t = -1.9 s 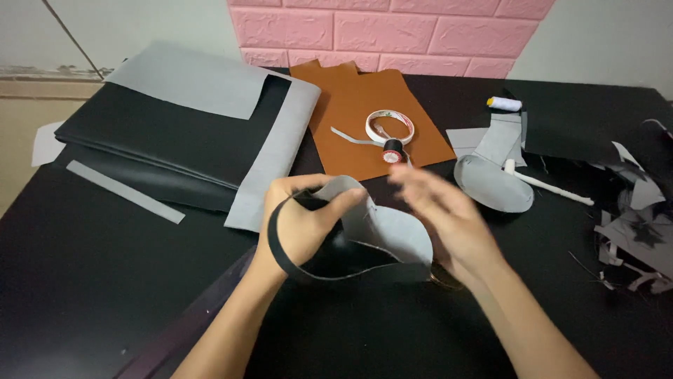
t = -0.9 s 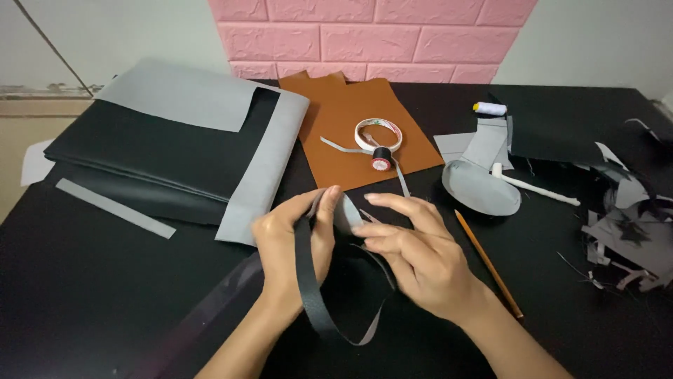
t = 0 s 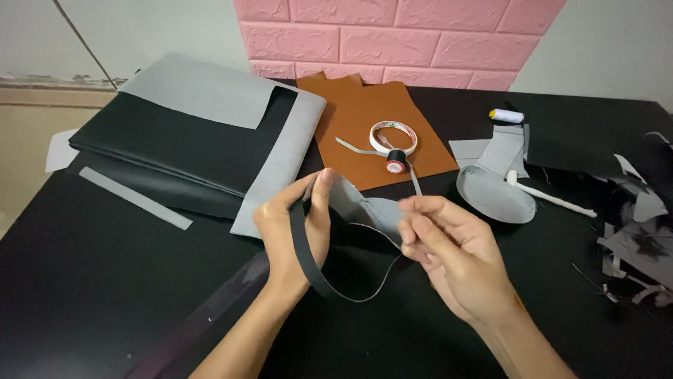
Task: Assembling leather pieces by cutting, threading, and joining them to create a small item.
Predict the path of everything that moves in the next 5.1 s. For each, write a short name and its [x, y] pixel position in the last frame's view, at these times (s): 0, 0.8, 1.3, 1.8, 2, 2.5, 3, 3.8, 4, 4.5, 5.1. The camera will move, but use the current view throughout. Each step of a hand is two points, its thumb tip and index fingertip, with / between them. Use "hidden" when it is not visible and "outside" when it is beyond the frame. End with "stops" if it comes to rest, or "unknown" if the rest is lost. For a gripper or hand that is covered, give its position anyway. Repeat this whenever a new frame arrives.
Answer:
black and gray leather piece with strap: [355, 230] [370, 232] [376, 234] [376, 233] [375, 232] [383, 242] [391, 261] [382, 246] [384, 247] [384, 248] [392, 253]
left hand: [328, 172]/[332, 180] [358, 199]/[364, 199] [364, 195]/[356, 224] [363, 193]/[359, 222] [363, 193]/[347, 225] [376, 207]/[387, 210] [393, 279]/[400, 204] [369, 216]/[377, 217] [371, 216]/[378, 218] [372, 218]/[380, 219] [377, 228]/[387, 229]
right hand: [416, 222]/[396, 206] [412, 219]/[402, 214] [413, 223]/[407, 211] [414, 223]/[407, 214] [415, 219]/[408, 209] [418, 231]/[410, 204] [407, 234]/[404, 225] [407, 228]/[402, 218] [410, 226]/[404, 219] [407, 228]/[401, 219] [423, 233]/[400, 222]

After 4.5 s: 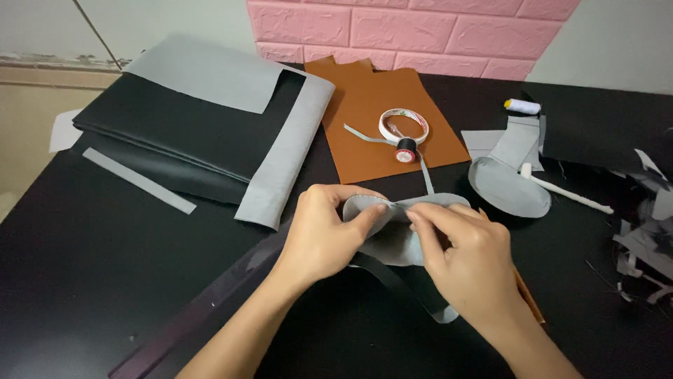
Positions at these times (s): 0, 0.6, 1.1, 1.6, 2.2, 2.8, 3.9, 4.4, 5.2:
black and gray leather piece with strap: [392, 238] [400, 244] [395, 241] [394, 240] [394, 239] [397, 240] [392, 172] [413, 187] [391, 249]
left hand: [381, 207]/[388, 209] [385, 217]/[395, 218] [375, 208]/[385, 218] [381, 204]/[388, 212] [382, 203]/[388, 212] [385, 203]/[394, 213] [373, 221]/[386, 210] [391, 218]/[405, 205] [388, 195]/[393, 200]
right hand: [417, 218]/[410, 209] [433, 224]/[409, 212] [415, 222]/[406, 217] [419, 217]/[413, 209] [417, 217]/[411, 206] [419, 214]/[413, 204] [407, 222]/[404, 203] [417, 212]/[412, 202] [405, 217]/[393, 201]

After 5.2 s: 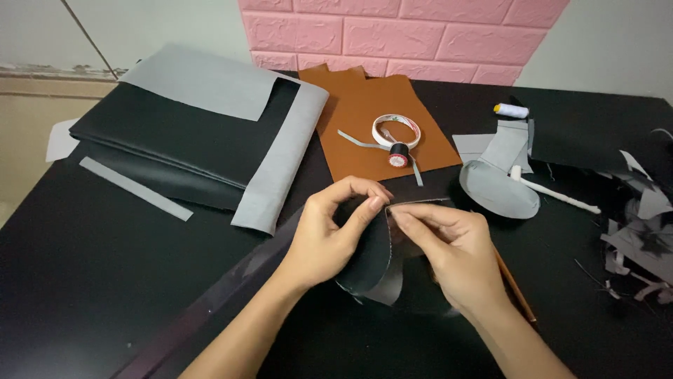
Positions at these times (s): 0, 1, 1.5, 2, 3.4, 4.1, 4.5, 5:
black and gray leather piece with strap: [385, 251] [389, 258] [393, 249] [399, 267] [396, 264] [397, 240] [396, 236] [396, 215]
sewing needle with thread: hidden [389, 207] hidden hidden [375, 229] [385, 209] [397, 201] [397, 191]
left hand: [381, 198]/[385, 202] [394, 225]/[393, 205] [380, 219]/[401, 190] [401, 249]/[406, 212] [402, 251]/[405, 220] [439, 268]/[376, 138] [428, 259]/[393, 195] [371, 202]/[364, 209]
right hand: [398, 219]/[386, 203] [403, 217]/[398, 219] [405, 222]/[411, 211] [406, 228]/[428, 225] [405, 236]/[388, 232] [411, 213]/[399, 211] [424, 212]/[415, 203] [419, 208]/[410, 197]

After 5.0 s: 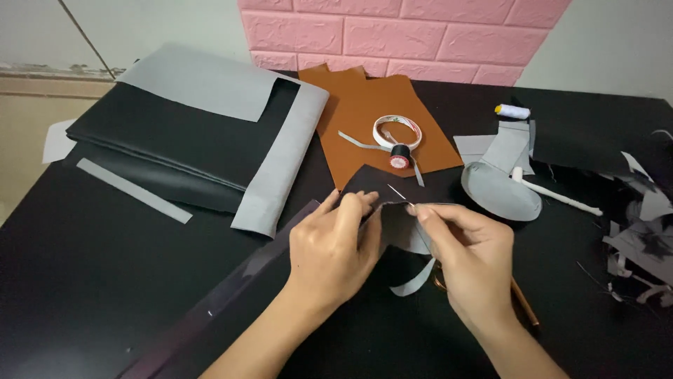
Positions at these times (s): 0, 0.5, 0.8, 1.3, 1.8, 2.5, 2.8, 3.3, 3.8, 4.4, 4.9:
black and gray leather piece with strap: [397, 219] [400, 233] [396, 248] [388, 243] [386, 257] [387, 255] [392, 257] [408, 266] [407, 267] [416, 276] [408, 274]
sewing needle with thread: [399, 194] [398, 198] [402, 217] [413, 205] [392, 208] [386, 217] hidden hidden hidden hidden hidden
left hand: [373, 206]/[365, 213] [372, 215]/[369, 217] [364, 213]/[377, 202] [364, 206]/[368, 197] [376, 213]/[382, 205] [373, 213]/[381, 213] [395, 222]/[407, 211] [410, 234]/[409, 202] [410, 236]/[408, 204] [419, 252]/[417, 209] [407, 242]/[413, 211]
right hand: [421, 212]/[412, 200] [406, 216]/[401, 210] [408, 229]/[398, 230] [418, 224]/[424, 233] [404, 224]/[400, 229] [398, 229]/[390, 222] [422, 215]/[407, 209] [412, 231]/[405, 212] [410, 242]/[398, 218] [412, 256]/[404, 226] [414, 246]/[409, 221]

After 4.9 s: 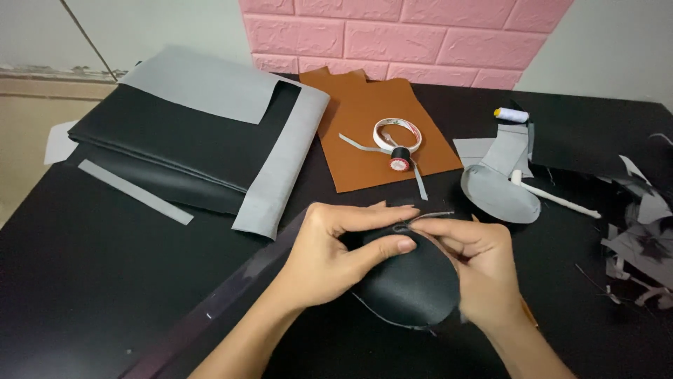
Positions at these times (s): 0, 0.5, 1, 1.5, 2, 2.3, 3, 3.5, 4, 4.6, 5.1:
black and gray leather piece with strap: [410, 276] [406, 271] [413, 266] [408, 266] [410, 253] [413, 243] [414, 247] [380, 214] [364, 256] [360, 246] [346, 246]
sewing needle with thread: hidden hidden [418, 202] [421, 204] [425, 197] [423, 194] hidden hidden [363, 345] stops
scissors with dark amber handles: hidden hidden hidden hidden hidden hidden hidden [465, 268] [444, 257] [433, 248] [460, 279]
left hand: [409, 244]/[415, 213] [395, 223]/[418, 203] [412, 246]/[411, 199] [410, 250]/[405, 191] [410, 227]/[403, 209] [393, 213]/[407, 200] [385, 233]/[391, 180] [354, 241]/[357, 220] [317, 273]/[331, 253] [322, 257]/[323, 265] [310, 245]/[306, 251]
right hand: [416, 248]/[411, 223] [420, 231]/[409, 222] [412, 230]/[400, 229] [414, 225]/[407, 238] [418, 216]/[405, 215] [415, 215]/[405, 206] [397, 216]/[396, 208] [382, 256]/[362, 251] [473, 286]/[459, 263] [460, 273]/[452, 243] [493, 313]/[478, 272]

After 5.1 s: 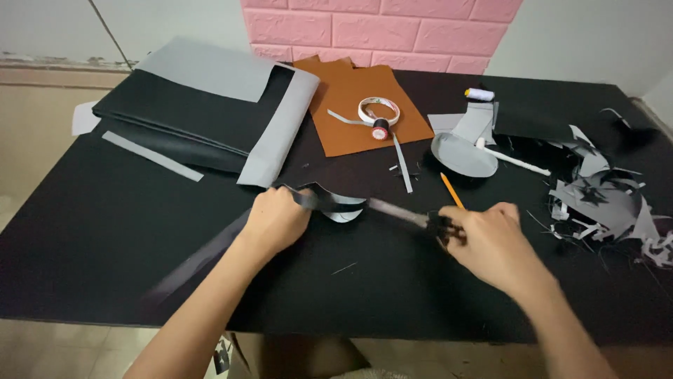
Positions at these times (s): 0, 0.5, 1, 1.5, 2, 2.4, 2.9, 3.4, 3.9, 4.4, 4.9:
black and gray leather piece with strap: [332, 203] [329, 206] [323, 207] [328, 197] [335, 197] [333, 194] stops
scissors with dark amber handles: [425, 221] [396, 260] [400, 279] [368, 230] [352, 235] [352, 233] [351, 226] stops
left hand: [301, 202]/[299, 208] [305, 200]/[302, 203] [297, 205]/[300, 205] [301, 193]/[303, 197] [303, 198]/[306, 203] [300, 192]/[299, 201] [305, 184]/[298, 192] [306, 184]/[301, 192] [307, 189]/[304, 196] [306, 188]/[307, 193] [305, 188]/[308, 189]
right hand: [451, 246]/[441, 217] [409, 281]/[401, 272] [420, 309]/[411, 278] [377, 255]/[377, 230] [365, 258]/[366, 235] [368, 257]/[368, 235] [373, 250]/[369, 230] [373, 242]/[367, 234] [369, 240]/[365, 232] [366, 238]/[364, 238] [366, 244]/[365, 225]

